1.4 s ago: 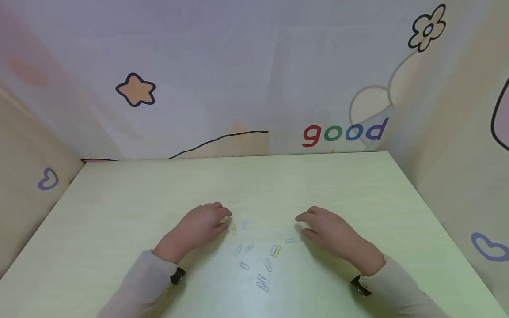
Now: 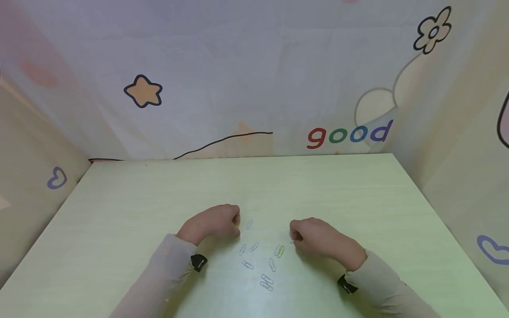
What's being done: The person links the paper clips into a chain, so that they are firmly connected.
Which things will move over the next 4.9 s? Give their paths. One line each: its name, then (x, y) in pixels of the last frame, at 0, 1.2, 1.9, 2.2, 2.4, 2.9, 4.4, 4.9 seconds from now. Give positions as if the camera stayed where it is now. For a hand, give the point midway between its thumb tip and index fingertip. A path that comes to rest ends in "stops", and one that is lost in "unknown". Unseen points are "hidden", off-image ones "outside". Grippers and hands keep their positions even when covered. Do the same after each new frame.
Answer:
yellow paper clip: hidden (243, 200) (247, 199) (250, 199) (253, 203) (255, 204) (253, 210) (255, 212)
white paper clip: (293, 242) (286, 219) (277, 205) (271, 203) (265, 204) (262, 206) (259, 206) (263, 211)
left hand: (238, 223) (247, 200) (250, 196) (251, 197) (254, 199) (255, 201) (259, 207) (258, 214)
right hand: (299, 235) (288, 216) (280, 207) (275, 208) (271, 209) (268, 211) (268, 207) (272, 211)

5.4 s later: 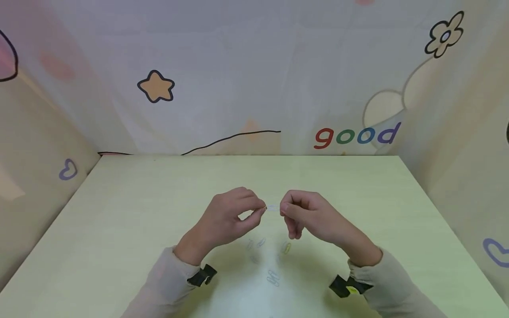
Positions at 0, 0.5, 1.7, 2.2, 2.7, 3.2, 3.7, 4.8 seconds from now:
white paper clip: (273, 208) (259, 198) (255, 198) (256, 199) (258, 200) stops
yellow paper clip: (288, 248) (288, 248) (289, 247) (289, 228) (288, 216) (277, 209) (267, 203) (264, 201)
left hand: (264, 208) (252, 201) (249, 201) (251, 203) (252, 204) (251, 202) (254, 205) (251, 208)
right hand: (284, 209) (288, 230) (295, 243) (294, 229) (289, 215) (282, 206) (274, 201) (272, 196)

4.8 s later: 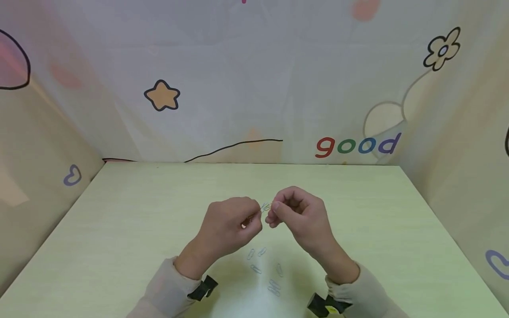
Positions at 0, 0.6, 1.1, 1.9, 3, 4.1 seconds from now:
yellow paper clip: hidden hidden (255, 221) (235, 223) hidden hidden
white paper clip: (263, 208) (265, 208) (260, 215) (245, 214) hidden hidden
yellow paper clip: (268, 208) (274, 203) (267, 206) (260, 206) (246, 196) (250, 200)
left hand: (255, 215) (260, 215) (267, 205) (254, 209) (242, 200) (246, 203)
right hand: (276, 204) (281, 199) (274, 201) (282, 195) (316, 187) (324, 197)

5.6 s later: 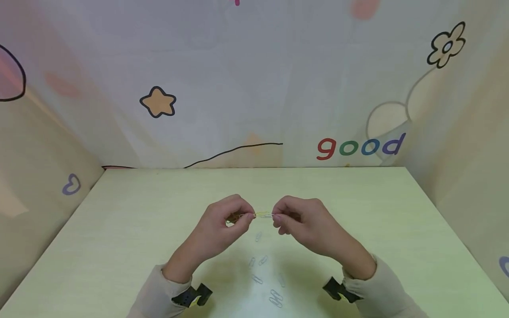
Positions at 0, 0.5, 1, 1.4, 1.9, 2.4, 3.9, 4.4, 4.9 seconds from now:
yellow paper clip: (231, 222) (235, 222) (238, 224) (249, 229) (264, 236) (279, 242) hidden hidden hidden
white paper clip: (241, 216) (245, 218) (245, 222) (242, 224) (258, 230) (274, 236) hidden hidden hidden
yellow paper clip: (259, 215) (261, 217) (258, 223) (257, 227) (259, 223) (267, 229) hidden hidden hidden
white paper clip: (268, 216) (268, 217) (264, 223) (264, 226) (269, 218) (268, 222) (245, 198) (244, 199) (248, 203)
left hand: (256, 215) (256, 219) (250, 224) (246, 227) (249, 225) (267, 220) (241, 204) (242, 204) (245, 207)
right hand: (275, 218) (275, 218) (273, 223) (273, 224) (278, 217) (276, 220) (261, 227) (261, 230) (266, 229)

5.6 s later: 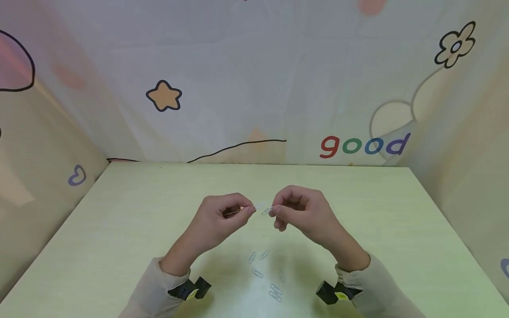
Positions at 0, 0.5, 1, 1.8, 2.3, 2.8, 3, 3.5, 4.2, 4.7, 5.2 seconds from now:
white paper clip: (266, 211) (270, 209) (271, 209) (266, 216) (252, 203) (249, 201) (251, 201) (255, 206) (256, 210) (263, 215) (267, 221)
white paper clip: (263, 255) (263, 255) (263, 255) (263, 255) (263, 255) (263, 255) (262, 255) (263, 256) (277, 213) stops
left hand: (257, 209) (259, 214) (265, 216) (260, 222) (250, 208) (248, 207) (249, 207) (252, 211) (253, 212) (260, 216) (264, 223)
right hand: (274, 207) (277, 206) (280, 207) (276, 214) (264, 233) (266, 246) (267, 247) (270, 251) (277, 211) (282, 204) (280, 206)

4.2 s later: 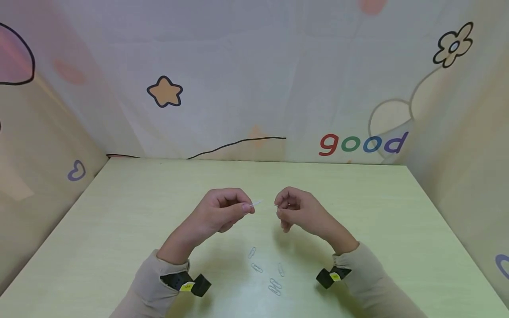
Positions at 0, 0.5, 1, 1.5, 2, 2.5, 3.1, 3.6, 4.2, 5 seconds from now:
yellow paper clip: hidden hidden hidden hidden hidden hidden (253, 243) (225, 247) (212, 231) (213, 231)
white paper clip: (258, 203) (263, 208) (269, 214) (268, 213) (267, 211) (263, 204) (269, 216) hidden hidden hidden
white paper clip: (277, 208) (282, 205) (279, 205) (276, 206) (273, 208) (276, 206) (277, 212) (268, 220) (252, 199) (251, 201)
left hand: (253, 208) (260, 212) (264, 218) (265, 218) (263, 213) (260, 206) (269, 214) (263, 220) (249, 202) (250, 202)
right hand: (277, 207) (282, 200) (280, 201) (277, 202) (273, 205) (282, 201) (283, 204) (276, 210) (262, 218) (254, 242)

